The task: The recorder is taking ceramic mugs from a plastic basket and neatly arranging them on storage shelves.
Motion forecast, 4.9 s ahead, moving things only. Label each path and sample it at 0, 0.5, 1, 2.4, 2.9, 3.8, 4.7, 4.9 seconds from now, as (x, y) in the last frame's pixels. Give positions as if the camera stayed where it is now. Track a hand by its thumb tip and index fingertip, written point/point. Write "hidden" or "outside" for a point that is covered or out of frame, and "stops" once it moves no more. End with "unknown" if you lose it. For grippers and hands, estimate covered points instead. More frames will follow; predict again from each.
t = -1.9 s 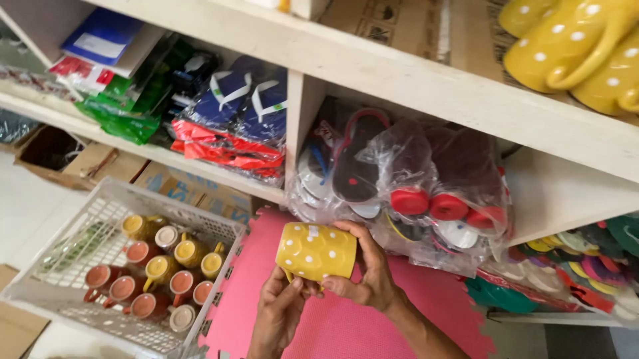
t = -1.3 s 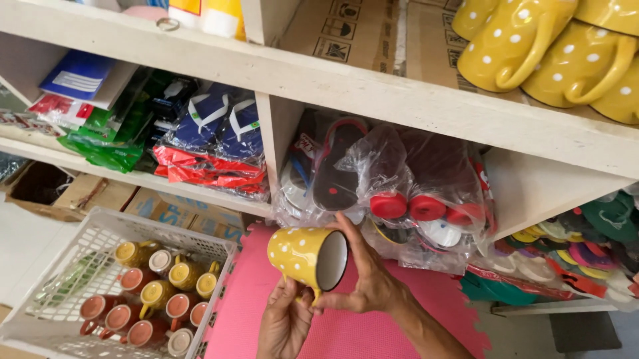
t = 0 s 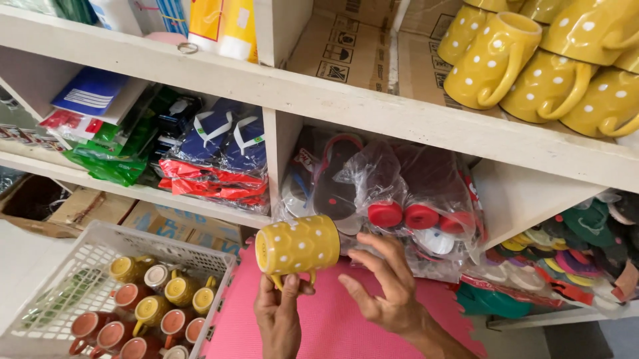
yellow polka-dot mug: (298, 246) (310, 261) (314, 263) (402, 154) outside outside outside outside
left hand: (292, 276)/(292, 264) (309, 289)/(298, 270) (313, 289)/(300, 270) (408, 220)/(408, 199) (499, 42)/(494, 19) (479, 13)/(474, 5) (499, 10)/(487, 6) (492, 15)/(468, 7)
right hand: (342, 281)/(354, 253) (324, 311)/(341, 244) (334, 310)/(356, 248) (431, 222)/(427, 208) (600, 38)/(586, 36) outside/(536, 2) (543, 1)/(534, 7) (538, 2)/(532, 1)

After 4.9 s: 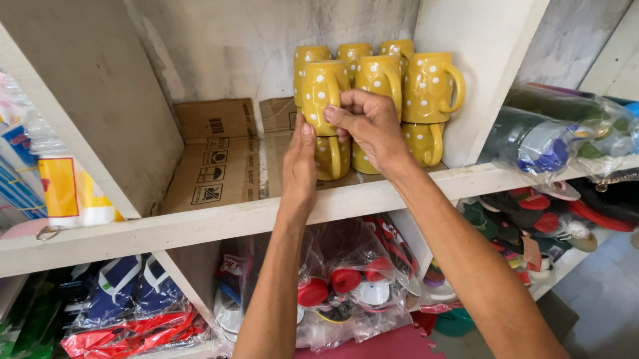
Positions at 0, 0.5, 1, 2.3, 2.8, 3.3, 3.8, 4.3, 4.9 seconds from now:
left hand: (306, 126)/(300, 116) (303, 125)/(300, 106) (312, 126)/(311, 104) (352, 156)/(330, 105) (351, 156)/(331, 105) (354, 157)/(329, 101) (328, 160)/(284, 122) (345, 344)/(311, 302) outside
right hand: (330, 112)/(329, 111) (322, 122)/(338, 77) (403, 113)/(422, 90) (379, 142)/(400, 109) (379, 143)/(409, 99) (384, 148)/(422, 104) (379, 205)/(377, 208) (317, 301)/(278, 308) outside

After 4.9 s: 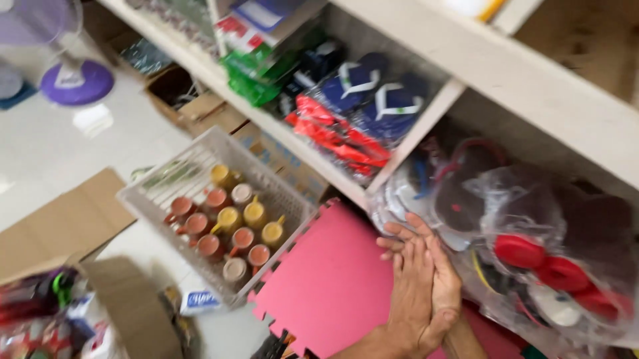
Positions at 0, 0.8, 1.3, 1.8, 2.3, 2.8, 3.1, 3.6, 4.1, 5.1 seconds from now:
orange floral mug: (243, 240) (243, 240) (243, 240) (243, 240) (243, 240) (243, 240) (239, 236) (240, 237) (244, 237) (238, 225)
left hand: (450, 314)/(423, 255) (304, 256)/(298, 237) (335, 265)/(329, 237) (299, 245)/(285, 227) (233, 239)/(222, 234) (233, 242)/(226, 243) (231, 245)/(226, 246) (228, 246)/(226, 247) (229, 246)/(228, 248) (229, 234)/(227, 235)
right hand: (438, 238)/(407, 215) (332, 281)/(331, 295) (319, 247)/(297, 244) (330, 245)/(300, 250) (331, 251)/(309, 257) (328, 248)/(307, 255) (327, 246)/(306, 253) (328, 247)/(306, 253) (327, 247)/(306, 253) (330, 251)/(309, 258)

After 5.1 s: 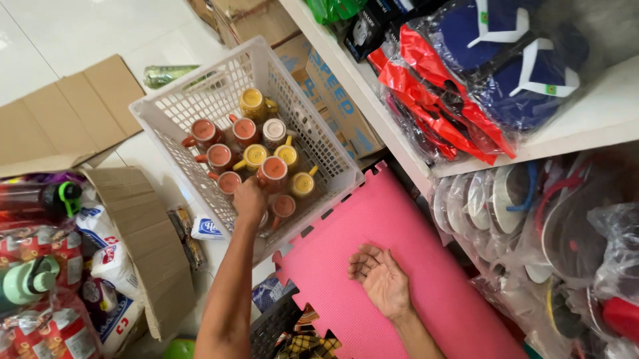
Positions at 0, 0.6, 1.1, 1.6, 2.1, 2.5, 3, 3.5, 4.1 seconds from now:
orange floral mug: (273, 174) (327, 194) (380, 222) (422, 237) (533, 242) outside outside hidden outside
left hand: (262, 184)/(259, 183) (318, 223)/(318, 223) (375, 257)/(381, 249) (424, 281)/(428, 276) (523, 303)/(535, 283) outside outside outside outside
right hand: (388, 248)/(361, 249) (365, 285)/(353, 279) (460, 305)/(464, 288) (472, 339)/(487, 327) outside outside outside unknown

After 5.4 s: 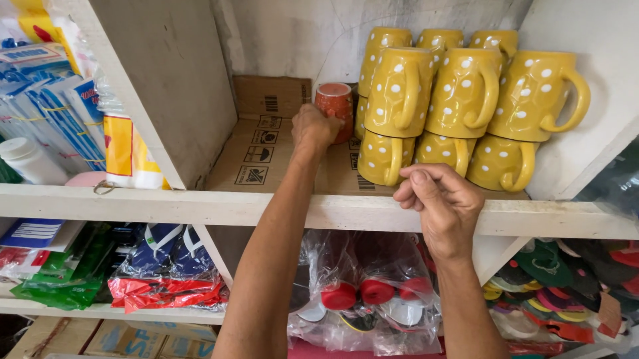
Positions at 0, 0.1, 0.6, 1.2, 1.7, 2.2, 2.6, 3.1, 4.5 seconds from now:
left hand: (343, 121)/(325, 119) (341, 122)/(328, 120) (341, 127)/(337, 124) (342, 120)/(334, 124) (318, 100)/(311, 111) (302, 187)/(293, 179) (288, 201)/(280, 192) (288, 236)/(282, 225) (278, 274)/(275, 263)
right hand: (420, 175)/(407, 172) (419, 175)/(407, 172) (418, 175)/(406, 172) (417, 174)/(405, 173) (413, 178)/(403, 170) (316, 209)/(316, 193) (313, 205)/(307, 196) (327, 109)/(322, 92) (324, 105)/(329, 81)

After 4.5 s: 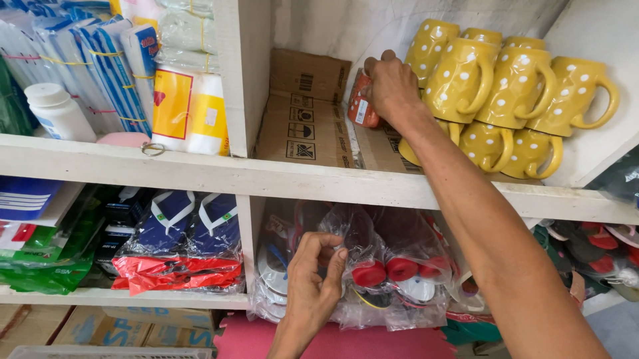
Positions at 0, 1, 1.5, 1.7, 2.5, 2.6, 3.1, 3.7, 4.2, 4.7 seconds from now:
orange floral mug: (364, 100) (368, 114) (368, 114) (368, 114) hidden hidden hidden hidden hidden hidden
left hand: (344, 250)/(339, 241) (342, 320)/(359, 309) (336, 353)/(336, 344) outside outside outside outside outside outside outside
right hand: (364, 95)/(368, 73) (397, 99)/(379, 94) (373, 147)/(372, 138) (374, 163)/(372, 157) outside outside outside outside outside outside

